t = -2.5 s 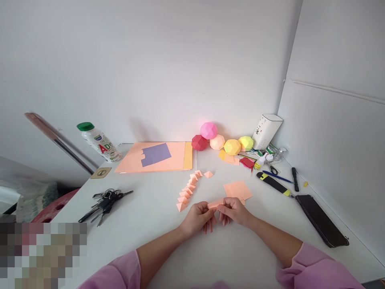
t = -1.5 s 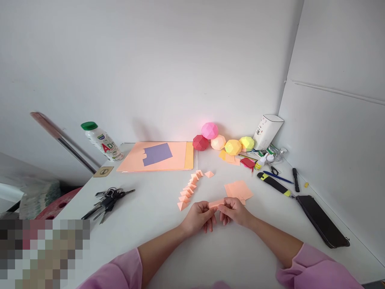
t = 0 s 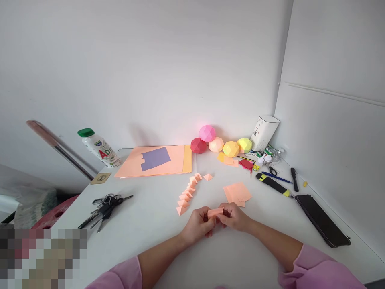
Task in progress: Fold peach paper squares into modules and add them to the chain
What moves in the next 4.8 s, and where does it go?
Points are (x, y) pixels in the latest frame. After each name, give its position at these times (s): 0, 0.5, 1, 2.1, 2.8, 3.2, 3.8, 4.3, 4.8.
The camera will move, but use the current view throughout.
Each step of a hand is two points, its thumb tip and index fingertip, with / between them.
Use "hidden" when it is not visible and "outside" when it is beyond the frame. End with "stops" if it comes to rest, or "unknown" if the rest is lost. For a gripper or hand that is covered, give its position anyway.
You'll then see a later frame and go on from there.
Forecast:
small folded peach paper square: (215, 212) (216, 212) (219, 205) (216, 204) (218, 207) (218, 207) (215, 211) (216, 211) (218, 214)
left hand: (216, 218)/(214, 221) (215, 220)/(213, 222) (211, 212)/(207, 216) (212, 207)/(210, 204) (213, 206)/(210, 214) (212, 205)/(214, 205) (209, 209)/(212, 201) (214, 214)/(214, 204) (215, 211)/(217, 207)
right hand: (217, 217)/(218, 219) (219, 218)/(219, 221) (220, 211)/(222, 215) (221, 209)/(218, 204) (219, 212)/(223, 211) (222, 209)/(223, 210) (219, 218)/(214, 214) (221, 211)/(214, 203) (221, 206)/(219, 209)

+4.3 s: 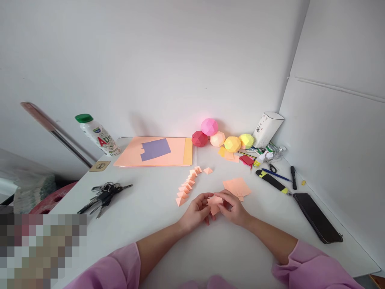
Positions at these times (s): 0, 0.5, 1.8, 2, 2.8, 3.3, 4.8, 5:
left hand: (213, 207)/(214, 197) (214, 204)/(216, 200) (213, 198)/(211, 207) (214, 199)/(213, 207) (216, 203)/(214, 208) (213, 200)/(214, 205) (216, 202)/(215, 209) (215, 202)/(214, 209)
right hand: (220, 204)/(214, 196) (220, 199)/(218, 202) (216, 211)/(216, 208) (217, 208)/(217, 209) (217, 205)/(218, 208) (217, 203)/(217, 204) (217, 203)/(218, 207) (216, 202)/(219, 207)

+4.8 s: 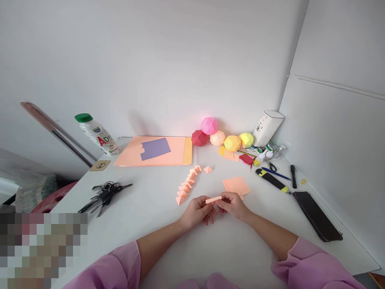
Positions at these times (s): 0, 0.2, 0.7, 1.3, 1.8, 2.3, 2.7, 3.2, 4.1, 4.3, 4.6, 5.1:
left hand: (215, 201)/(214, 207) (215, 201)/(214, 208) (215, 200)/(214, 210) (216, 202)/(213, 209) (215, 204)/(212, 209) (217, 201)/(213, 209) (216, 204)/(213, 210) (217, 209)/(215, 212) (215, 210)/(214, 212) (216, 209)/(215, 212) (214, 212)/(214, 214) (212, 202)/(208, 205)
right hand: (217, 202)/(218, 206) (216, 201)/(219, 205) (216, 200)/(220, 205) (216, 201)/(223, 206) (216, 202)/(222, 206) (216, 201)/(222, 206) (216, 203)/(222, 207) (218, 211)/(221, 210) (219, 210)/(221, 210) (219, 210)/(221, 210) (222, 210)/(222, 209) (222, 202)/(222, 204)

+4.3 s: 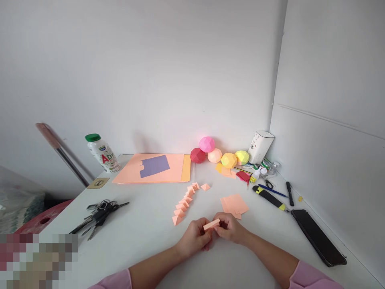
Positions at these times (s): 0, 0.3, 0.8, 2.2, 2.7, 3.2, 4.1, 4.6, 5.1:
small folded peach paper square: (212, 225) (214, 224) (217, 216) (215, 221) (215, 227) stops
left hand: (213, 229)/(212, 233) (211, 232)/(211, 235) (209, 221)/(205, 224) (215, 225)/(212, 230) (213, 225)/(210, 224) (213, 229)/(217, 218) (214, 225)/(216, 232) (214, 224)/(210, 238) (214, 223)/(212, 238)
right hand: (216, 230)/(218, 230) (219, 230)/(219, 229) (219, 222)/(219, 224) (216, 219)/(219, 226) (216, 225)/(224, 228) (215, 226)/(219, 231) (216, 222)/(216, 222) (215, 223)/(217, 224) (218, 217)/(218, 223)

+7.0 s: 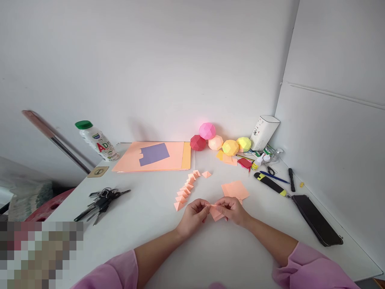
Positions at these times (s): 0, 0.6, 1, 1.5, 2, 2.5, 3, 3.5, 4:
left hand: (212, 204)/(209, 211) (208, 205)/(206, 210) (214, 210)/(211, 212) (207, 208)/(205, 210) (214, 211)/(210, 217) (207, 207)/(203, 211) (203, 198)/(202, 206) (208, 201)/(206, 199) (209, 205)/(205, 205)
right hand: (216, 208)/(214, 209) (217, 207)/(215, 209) (215, 210)/(213, 213) (217, 208)/(219, 211) (217, 213)/(218, 213) (221, 201)/(223, 204) (219, 202)/(218, 206) (219, 202)/(213, 202) (216, 209)/(213, 199)

